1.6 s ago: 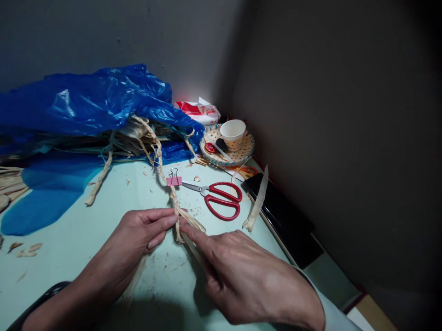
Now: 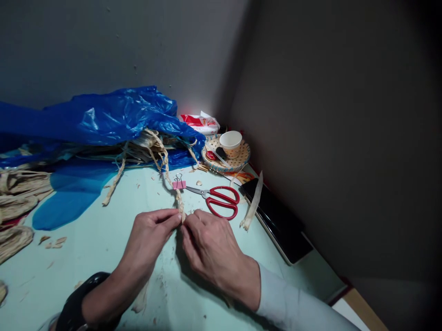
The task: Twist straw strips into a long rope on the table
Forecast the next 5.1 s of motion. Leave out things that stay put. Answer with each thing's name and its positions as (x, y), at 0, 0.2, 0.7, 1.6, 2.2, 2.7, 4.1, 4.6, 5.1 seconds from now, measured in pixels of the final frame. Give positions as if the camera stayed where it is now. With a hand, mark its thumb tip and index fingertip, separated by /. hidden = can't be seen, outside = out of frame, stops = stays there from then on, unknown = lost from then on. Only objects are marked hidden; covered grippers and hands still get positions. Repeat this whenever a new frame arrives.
left hand: (188, 216)/(188, 216) (187, 217)/(186, 218) (181, 216)/(183, 216) (174, 221)/(178, 231) (177, 214)/(176, 223) (185, 239)/(189, 229) (187, 220)/(178, 231) (182, 219)/(176, 231) (178, 225)/(171, 245)
right hand: (183, 229)/(183, 232) (180, 234)/(178, 232) (178, 219)/(183, 226) (182, 217)/(187, 235) (186, 216)/(189, 234) unknown

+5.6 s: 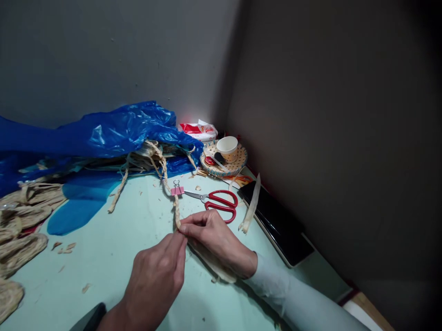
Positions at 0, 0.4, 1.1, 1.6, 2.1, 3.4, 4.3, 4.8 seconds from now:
flat pale straw strip: (253, 204) (253, 204) (253, 204) (253, 204) (260, 181) (191, 237) (189, 226) (187, 228)
left hand: (187, 246)/(189, 256) (191, 229)/(185, 221) (187, 223)/(181, 234) unknown
right hand: (180, 229)/(179, 238) (182, 227)/(184, 235) (183, 227)/(182, 237) (187, 227)/(184, 233) (236, 187)/(239, 196) (204, 246)/(191, 238) (194, 237)/(196, 245) (192, 230)/(191, 242)

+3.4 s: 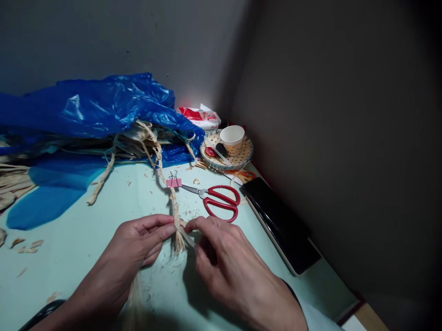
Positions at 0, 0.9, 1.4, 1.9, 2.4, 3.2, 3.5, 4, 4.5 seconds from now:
flat pale straw strip: (186, 238) (184, 226) (182, 227) hidden hidden hidden hidden hidden hidden
left hand: (183, 225)/(177, 223) (184, 230)/(177, 225) (183, 232)/(178, 229) (179, 230)/(177, 226) (174, 230)/(173, 227) (172, 232)/(164, 225) (173, 235)/(167, 228) (173, 243)/(176, 252) (162, 231)/(163, 226)
right hand: (202, 251)/(186, 240) (190, 241)/(192, 250) (188, 232)/(186, 245) (182, 264)/(172, 255) (190, 231)/(180, 222) (187, 243)/(180, 252) (176, 230)/(180, 253) (175, 233)/(189, 253) (172, 230)/(175, 254)

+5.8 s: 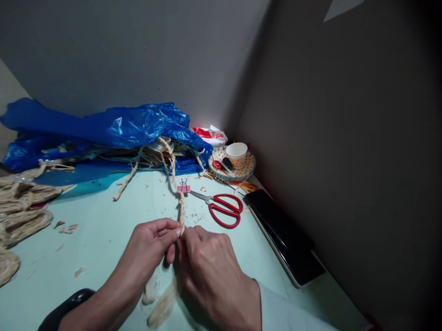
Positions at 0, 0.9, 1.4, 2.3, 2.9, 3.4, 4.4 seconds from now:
left hand: (186, 227)/(184, 233) (185, 229)/(176, 219) (177, 235)/(180, 238) (171, 259)/(184, 243) (179, 261)/(183, 259) (188, 246)/(185, 259) (188, 238)/(182, 247)
right hand: (188, 255)/(182, 252) (177, 236)/(182, 256) (181, 238)/(180, 254) (186, 237)/(196, 254) (183, 240)/(180, 252) (190, 233)/(186, 254) (197, 238)/(198, 248)

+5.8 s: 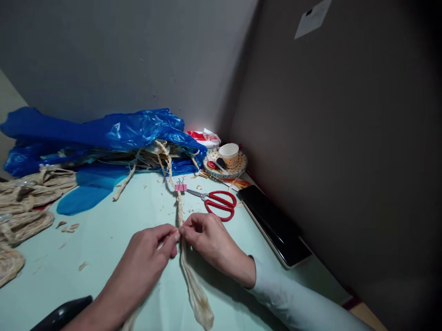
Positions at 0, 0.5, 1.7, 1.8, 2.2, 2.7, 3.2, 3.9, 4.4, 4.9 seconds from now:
left hand: (182, 233)/(175, 254) (177, 238)/(178, 251) (185, 228)/(179, 240) (185, 231)/(176, 247) (184, 238)/(177, 251) (186, 235)/(180, 244) (184, 237)/(180, 244) (186, 240)/(178, 255) (182, 239)/(174, 261) (172, 280)/(187, 257)
right hand: (183, 229)/(184, 240) (182, 230)/(180, 245) (185, 235)/(181, 243) (187, 236)/(186, 245) (186, 241)/(190, 257) (168, 275)/(167, 262) (176, 239)/(180, 251) (181, 236)/(181, 246) (186, 236)/(184, 245) (180, 239)/(181, 246)

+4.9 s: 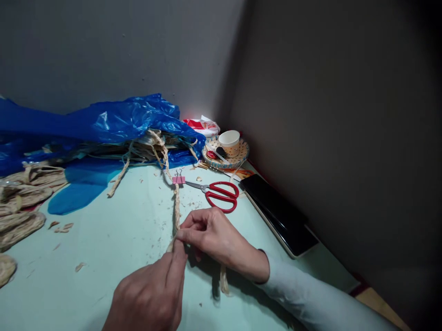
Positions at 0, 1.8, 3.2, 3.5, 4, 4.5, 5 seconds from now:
left hand: (174, 276)/(189, 251) (183, 237)/(184, 236) (167, 248)/(173, 247) (183, 229)/(182, 234) (182, 240)/(171, 268) (181, 246)/(184, 247) (182, 250)/(180, 265)
right hand: (180, 235)/(182, 242) (180, 230)/(177, 236) (175, 242)/(178, 244) (175, 237)/(175, 240) (186, 247)/(199, 264) (176, 282)/(170, 270) (175, 244)/(179, 266)

